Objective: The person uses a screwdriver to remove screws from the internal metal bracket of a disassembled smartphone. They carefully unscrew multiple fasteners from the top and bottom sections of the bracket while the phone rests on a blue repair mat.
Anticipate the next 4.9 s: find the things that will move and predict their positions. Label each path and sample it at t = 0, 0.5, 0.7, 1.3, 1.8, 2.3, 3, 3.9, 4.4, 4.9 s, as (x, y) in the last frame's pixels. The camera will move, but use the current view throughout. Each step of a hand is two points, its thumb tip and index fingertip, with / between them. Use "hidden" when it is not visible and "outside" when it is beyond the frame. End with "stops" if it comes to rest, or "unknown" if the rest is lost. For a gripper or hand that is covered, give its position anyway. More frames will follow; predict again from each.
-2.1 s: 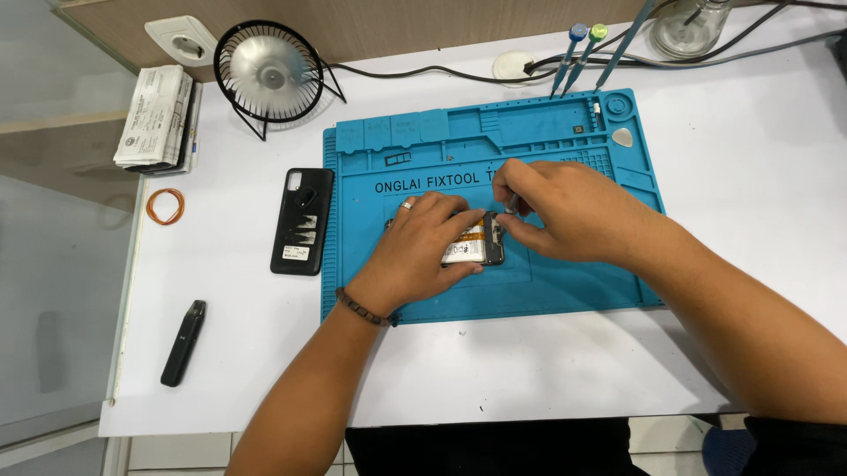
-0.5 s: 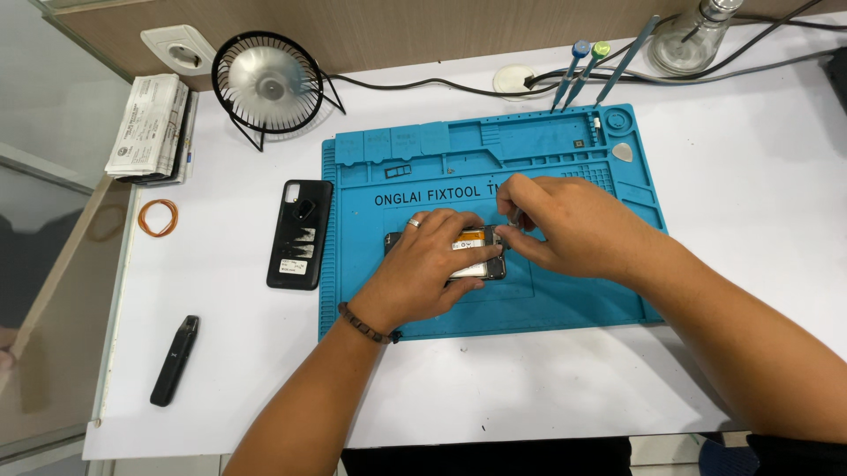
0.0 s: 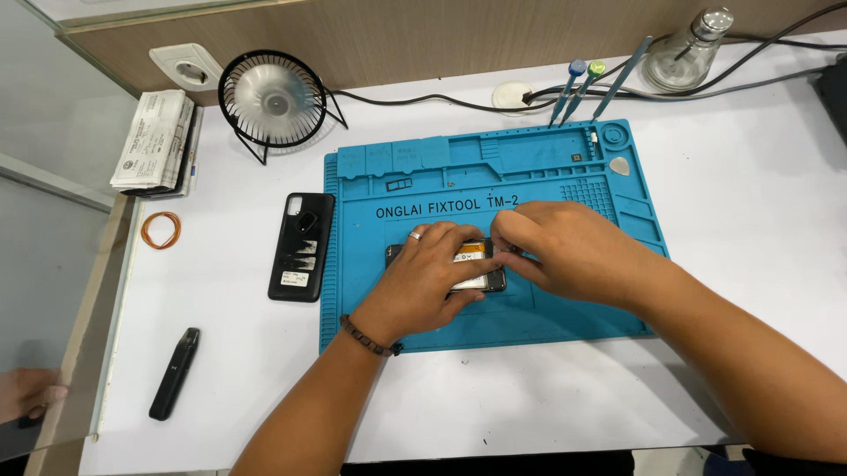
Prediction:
right hand: (503, 258)/(507, 247) (497, 246)/(510, 244) (524, 257)/(517, 251) (521, 252)/(513, 231) (512, 260)/(514, 238) (508, 253)/(514, 225) (513, 252)/(506, 234) (505, 255)/(510, 226) stops

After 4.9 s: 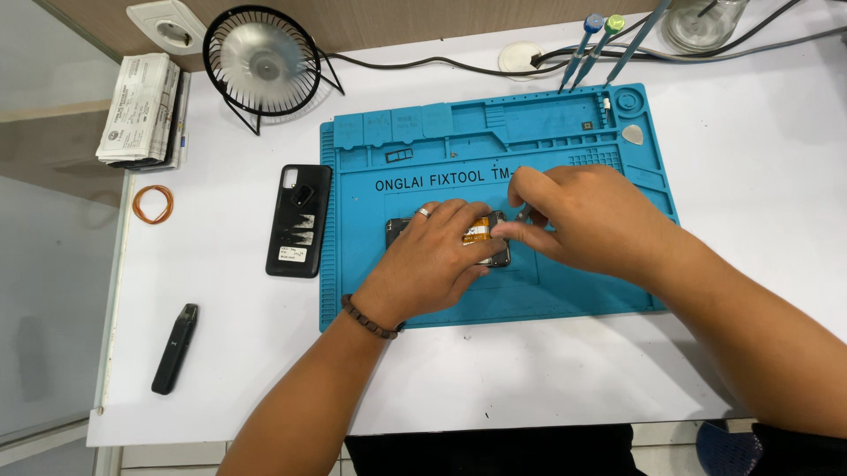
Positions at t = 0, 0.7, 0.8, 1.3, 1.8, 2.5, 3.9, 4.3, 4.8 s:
right hand: (511, 227)/(519, 205) (520, 227)/(514, 212) (527, 229)/(515, 213) (527, 233)/(517, 219) (531, 229)/(514, 216) (508, 233)/(512, 202) (522, 230)/(518, 210) stops

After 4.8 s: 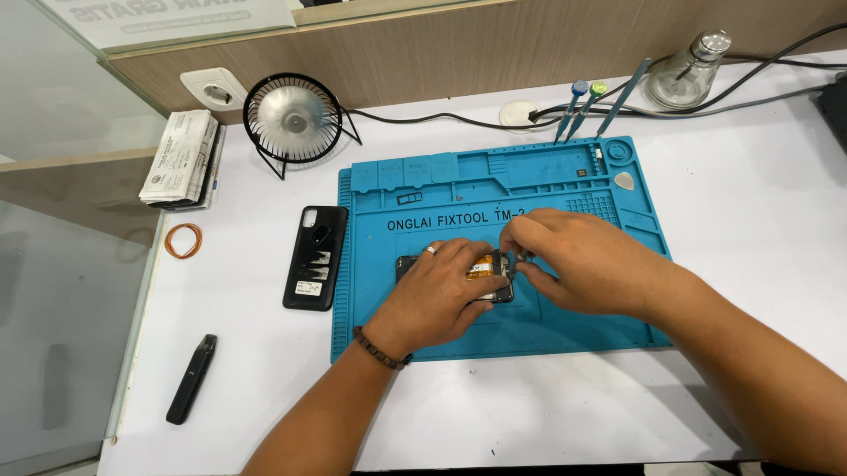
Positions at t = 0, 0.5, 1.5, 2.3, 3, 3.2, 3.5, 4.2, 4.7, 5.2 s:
precision screwdriver: (521, 254) (523, 255) (529, 245) (551, 213) (526, 253) (524, 254) (520, 252) (507, 260) (512, 255) (519, 254)
left hand: (490, 306)/(502, 284) (490, 307)/(501, 286) (502, 289)/(506, 269) (458, 197)/(461, 198) (486, 301)/(491, 256) (485, 296)/(490, 249) (485, 296)/(489, 251) (493, 295)/(501, 288) (485, 291)/(503, 289) (485, 290)/(501, 289)
right hand: (522, 264)/(516, 253) (518, 262)/(512, 249) (524, 258)/(524, 244) (555, 218)/(556, 200) (525, 262)/(526, 249) (521, 263)/(523, 251) (518, 262)/(523, 251) (506, 265)/(512, 258) (508, 280)/(513, 258) (511, 275)/(512, 245)

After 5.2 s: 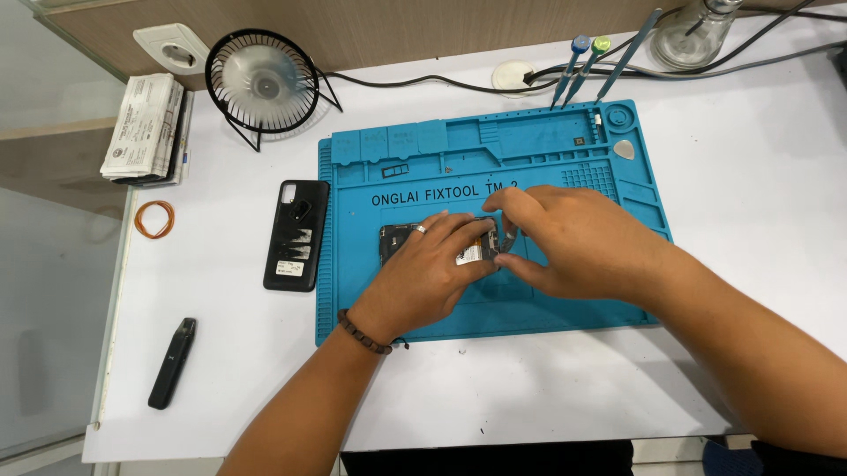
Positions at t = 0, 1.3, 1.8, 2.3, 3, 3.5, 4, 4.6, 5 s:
left hand: (474, 271)/(491, 269) (485, 282)/(494, 273) (482, 282)/(493, 273) (483, 283)/(496, 272) (482, 283)/(495, 270) (483, 284)/(496, 271) (481, 284)/(495, 271) (485, 284)/(496, 267) (492, 278)/(494, 258)
right hand: (501, 256)/(502, 224) (510, 255)/(506, 242) (519, 252)/(507, 238) (513, 258)/(503, 245) (501, 251)/(502, 232) (505, 253)/(504, 238) (496, 251)/(503, 237) (502, 243)/(507, 230) (512, 248)/(509, 234)

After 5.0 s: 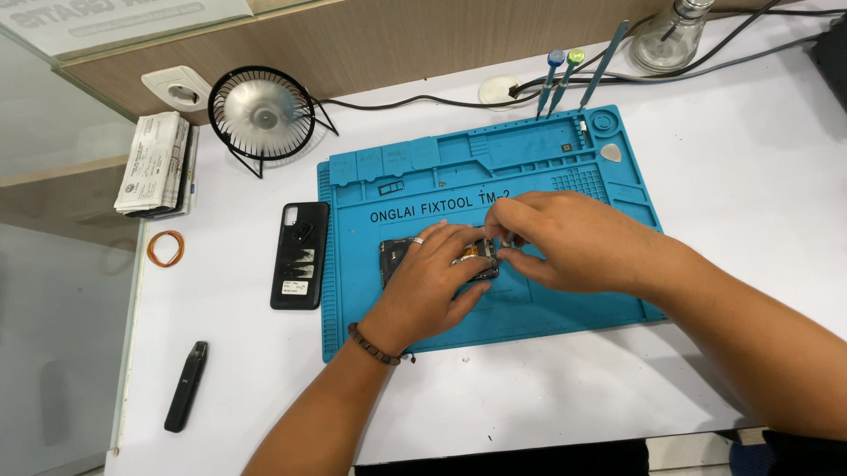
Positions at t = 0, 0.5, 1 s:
precision screwdriver: (508, 241) (519, 221) (523, 218)
left hand: (490, 285)/(490, 265) (479, 263)/(471, 263) (440, 181)/(440, 180)
right hand: (505, 254)/(502, 241) (512, 233)/(514, 217) (525, 222)/(525, 205)

